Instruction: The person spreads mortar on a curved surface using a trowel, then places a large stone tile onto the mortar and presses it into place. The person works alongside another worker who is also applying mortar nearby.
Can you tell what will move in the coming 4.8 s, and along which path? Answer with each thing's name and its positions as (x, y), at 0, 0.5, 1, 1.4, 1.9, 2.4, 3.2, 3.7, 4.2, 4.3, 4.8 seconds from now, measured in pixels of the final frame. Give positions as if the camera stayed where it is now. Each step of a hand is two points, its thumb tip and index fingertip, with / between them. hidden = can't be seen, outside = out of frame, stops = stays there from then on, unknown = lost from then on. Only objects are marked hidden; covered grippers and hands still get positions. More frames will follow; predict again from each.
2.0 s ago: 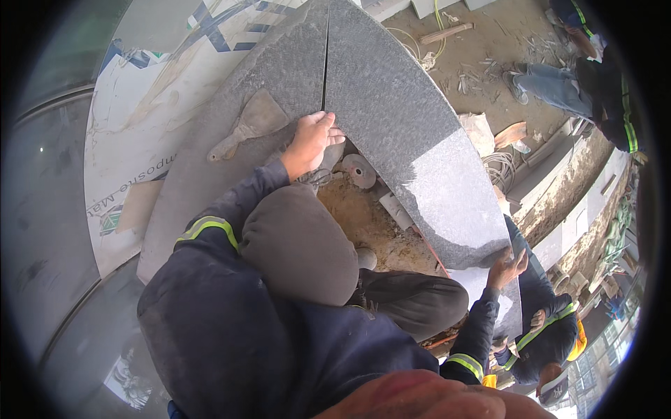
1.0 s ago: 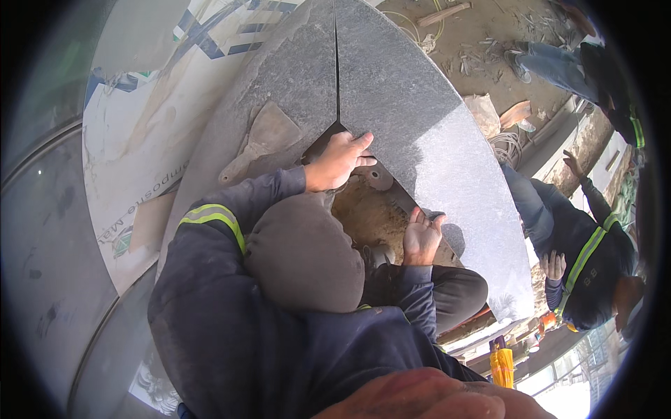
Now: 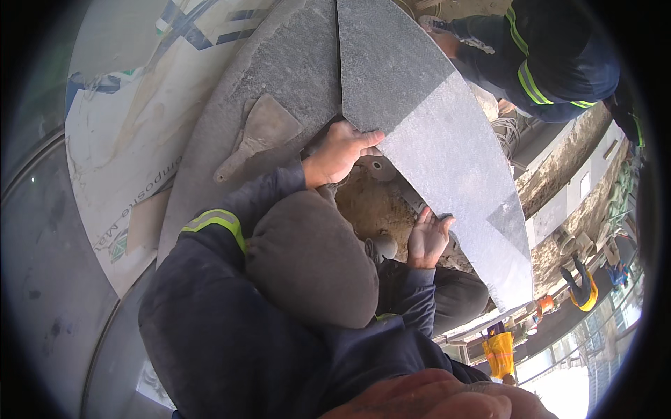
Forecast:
long gray granite tile with mitered end: (436, 132) (442, 139) (449, 145) (451, 146) (457, 152) (460, 154) (455, 155) (458, 163) (444, 158) (446, 158) (457, 188)
left hand: (381, 134)/(384, 136) (369, 118)/(374, 125) (359, 110)/(366, 130) (361, 111)/(365, 130) (368, 110)/(365, 119) (367, 109)/(364, 115) (385, 118)/(376, 118) (475, 73)/(464, 54) (464, 70)/(460, 55) (464, 68)/(459, 54) (446, 50)/(447, 44)
right hand: (456, 218)/(447, 212) (449, 209)/(440, 202) (445, 206)/(435, 197) (445, 206)/(435, 198) (450, 201)/(435, 187) (446, 199)/(436, 186) (442, 201)/(430, 189) (520, 191)/(520, 181) (498, 144)/(491, 140) (498, 145)/(490, 138) (505, 136)/(497, 129)

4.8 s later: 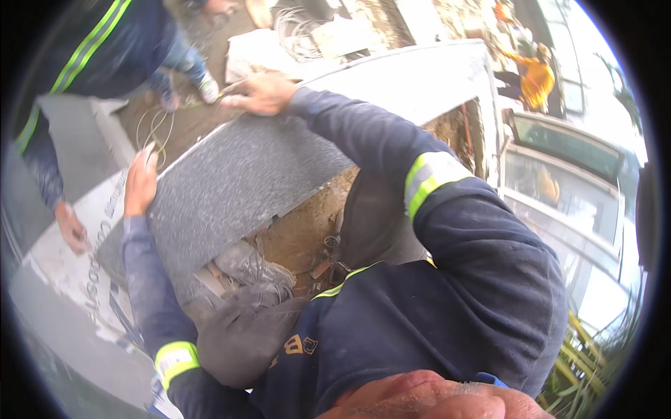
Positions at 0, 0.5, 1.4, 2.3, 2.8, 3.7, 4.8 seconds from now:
long gray granite tile with mitered end: (291, 149) (320, 128) (258, 168) (277, 132) (325, 109) (281, 132) (239, 175)
left hand: (152, 154)/(151, 144) (148, 155)/(148, 146) (171, 148)/(174, 149) (157, 141)/(154, 137) (139, 162)/(142, 159) (156, 154)/(156, 151) (215, 240)/(233, 238)
right hand: (225, 104)/(231, 94) (407, 57)/(420, 52) (364, 73)/(359, 48) (440, 88)/(443, 99) (434, 94)/(441, 94) (444, 90)/(457, 97) (250, 112)/(238, 94)

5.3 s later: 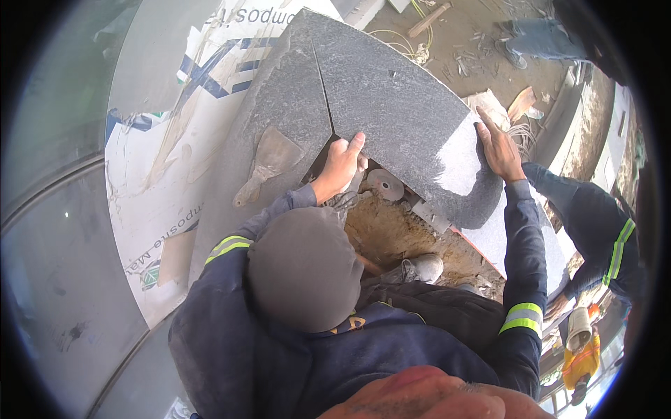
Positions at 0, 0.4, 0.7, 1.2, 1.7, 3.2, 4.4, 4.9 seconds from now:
long gray granite tile with mitered end: (440, 153) (432, 175) (458, 180) (471, 187) (475, 216) (489, 233) (456, 168) (456, 156)
left hand: (360, 132)/(357, 153) (342, 134)/(341, 150) (358, 169)/(347, 173) (507, 158)/(511, 148) (546, 252)/(558, 240) (554, 259)/(561, 252) (428, 201)/(425, 186) (334, 102)/(337, 56)
right hand: (481, 125)/(480, 108) (465, 125)/(472, 114) (462, 119)/(470, 98) (558, 174)/(557, 169) (561, 264)/(564, 274) (579, 312)/(576, 308) (556, 292)/(549, 292) (533, 166)/(548, 152)

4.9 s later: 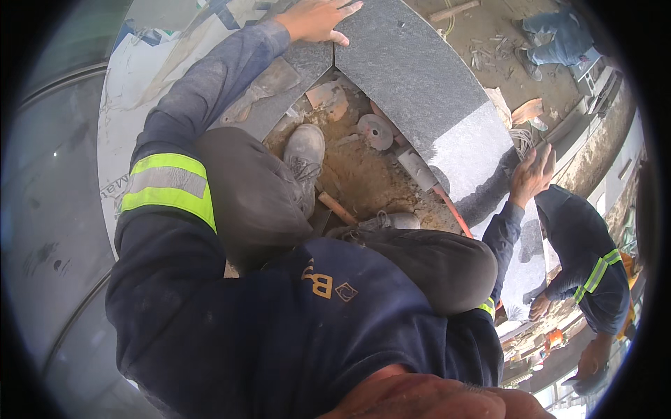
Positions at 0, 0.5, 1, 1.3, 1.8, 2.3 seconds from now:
left hand: (342, 42)/(354, 3) (344, 42)/outside (392, 10)/outside (397, 2)/outside outside outside
right hand: (528, 149)/(545, 142) (479, 94)/(502, 79) (479, 96)/(497, 84) stops

